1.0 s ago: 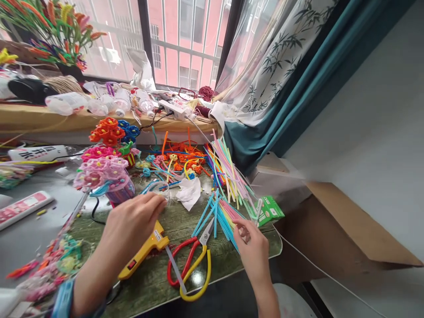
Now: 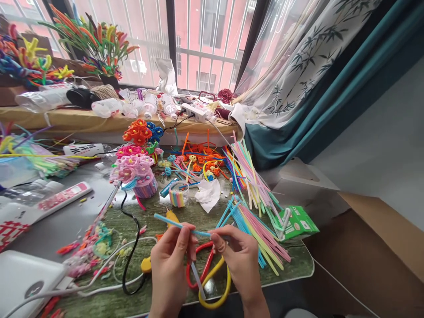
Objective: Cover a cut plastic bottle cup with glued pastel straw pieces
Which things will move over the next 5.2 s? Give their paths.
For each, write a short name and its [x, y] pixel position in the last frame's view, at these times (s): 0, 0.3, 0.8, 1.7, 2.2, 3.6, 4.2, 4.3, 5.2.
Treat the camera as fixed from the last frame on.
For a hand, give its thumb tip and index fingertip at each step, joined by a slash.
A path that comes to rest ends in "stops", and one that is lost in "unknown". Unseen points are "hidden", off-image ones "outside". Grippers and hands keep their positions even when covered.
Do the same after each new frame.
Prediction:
light blue straw: [187, 230] [187, 236] [197, 251] [196, 254] [198, 249] [211, 243] [213, 246] [213, 246] [212, 238]
left hand: [191, 228]/[194, 230] [177, 234]/[187, 236] [182, 240]/[192, 264] [199, 265]/[204, 270] [195, 243]/[195, 260] [210, 252]/[206, 286] [210, 253]/[205, 286] [209, 250]/[205, 282] [205, 251]/[207, 240]
right hand: [209, 236]/[208, 239] [221, 227]/[217, 227] [218, 225]/[213, 227] [218, 224]/[214, 234] [220, 227]/[216, 232] [215, 237]/[214, 234] [214, 235]/[209, 238] [214, 236]/[211, 241] [216, 227]/[215, 239]

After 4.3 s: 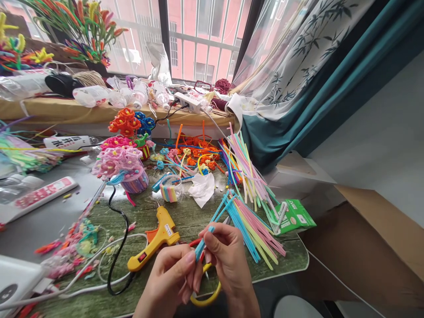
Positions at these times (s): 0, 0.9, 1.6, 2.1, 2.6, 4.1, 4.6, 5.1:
light blue straw: [201, 246] [201, 237] [202, 235] [202, 234] [201, 235] [198, 229] [185, 197] [183, 188]
left hand: [197, 251]/[192, 284] [193, 251]/[196, 240] [189, 251]/[193, 236] [188, 250]/[192, 236] [185, 255]/[190, 241] [178, 248]/[184, 234] [180, 196]/[178, 206] [180, 187]/[184, 194]
right hand: [202, 235]/[200, 240] [205, 225]/[205, 237] [207, 224]/[208, 235] [211, 222]/[210, 230] [211, 222]/[210, 230] [209, 219]/[212, 224] [190, 195]/[192, 200] [183, 188]/[180, 196]

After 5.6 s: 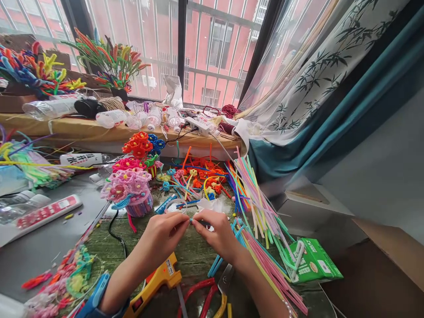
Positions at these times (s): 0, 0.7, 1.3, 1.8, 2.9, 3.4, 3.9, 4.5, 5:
light blue straw: [191, 220] [190, 219] [191, 224] [190, 223] [188, 215] [186, 214] [188, 216] [184, 217] [182, 220]
yellow hot glue gun: [164, 275] [164, 275] [164, 275] [164, 275] [164, 275] [164, 275] [164, 275] [165, 269] [153, 279]
left hand: [188, 220]/[193, 227] [187, 220]/[190, 223] [193, 226]/[190, 229] [191, 227]/[190, 228] [190, 219]/[191, 215] [184, 209]/[187, 213] [185, 209]/[187, 214] [146, 293]/[159, 267] [149, 304]/[148, 276]
right hand: [192, 221]/[187, 227] [192, 222]/[186, 226] [190, 228]/[185, 233] [190, 226]/[185, 232] [200, 216]/[198, 210] [198, 221]/[195, 219] [199, 224]/[193, 221] [198, 222]/[195, 221] [195, 226]/[194, 224]

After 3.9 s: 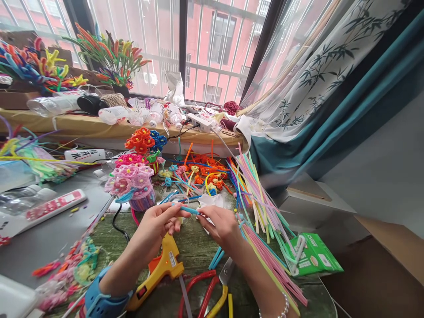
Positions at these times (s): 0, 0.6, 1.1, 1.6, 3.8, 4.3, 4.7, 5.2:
clear plastic cup with pastel straw stripes: [180, 201] [180, 201] [180, 201] [180, 201] [180, 201] [180, 201] [180, 201] [179, 209]
light blue straw: [189, 210] [186, 211] [183, 214] [181, 216] [181, 216] [186, 211] [195, 202] [201, 195]
yellow hot glue gun: [166, 264] [166, 261] [156, 269] hidden hidden [129, 254] [146, 264] [166, 276]
left hand: [186, 203]/[188, 208] [149, 283]/[161, 259] [152, 292]/[151, 266] unknown
right hand: [200, 217]/[194, 215] [199, 216]/[196, 215] [196, 219]/[195, 218] [194, 223]/[193, 222] [195, 223]/[195, 222] [201, 220]/[199, 218] [208, 212]/[206, 209] [212, 205]/[213, 204]

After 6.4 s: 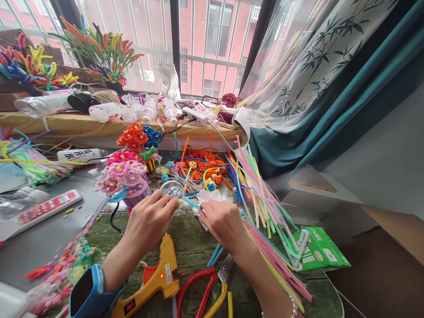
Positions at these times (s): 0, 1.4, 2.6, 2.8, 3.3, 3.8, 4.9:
clear plastic cup with pastel straw stripes: [173, 195] [179, 202] [170, 199] [168, 197] [179, 221] [181, 232] [176, 235]
light blue straw: [191, 203] [187, 205] [180, 204] [180, 203] [187, 224] [190, 236] [184, 236]
left hand: [173, 206]/[175, 210] [178, 213]/[184, 212] [173, 212]/[177, 211] [174, 210]/[176, 212] [176, 215]/[177, 223] [180, 220]/[178, 232] [181, 221]/[175, 232]
right hand: [201, 208]/[204, 214] [190, 207]/[190, 216] [207, 203]/[213, 223] [206, 203]/[208, 213] [194, 214]/[191, 200] [186, 225]/[183, 215] [176, 255]/[180, 219]

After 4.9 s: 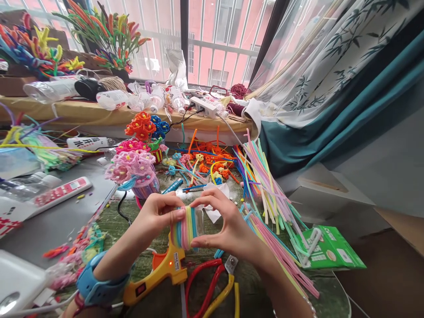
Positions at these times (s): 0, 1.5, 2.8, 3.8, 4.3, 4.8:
light blue straw: [194, 227] [197, 235] [193, 226] stops
right hand: [186, 245]/[190, 210] [193, 217]/[196, 214] [186, 251]/[192, 209] [188, 239]/[189, 208] [181, 243]/[184, 206] [185, 239]/[186, 209]

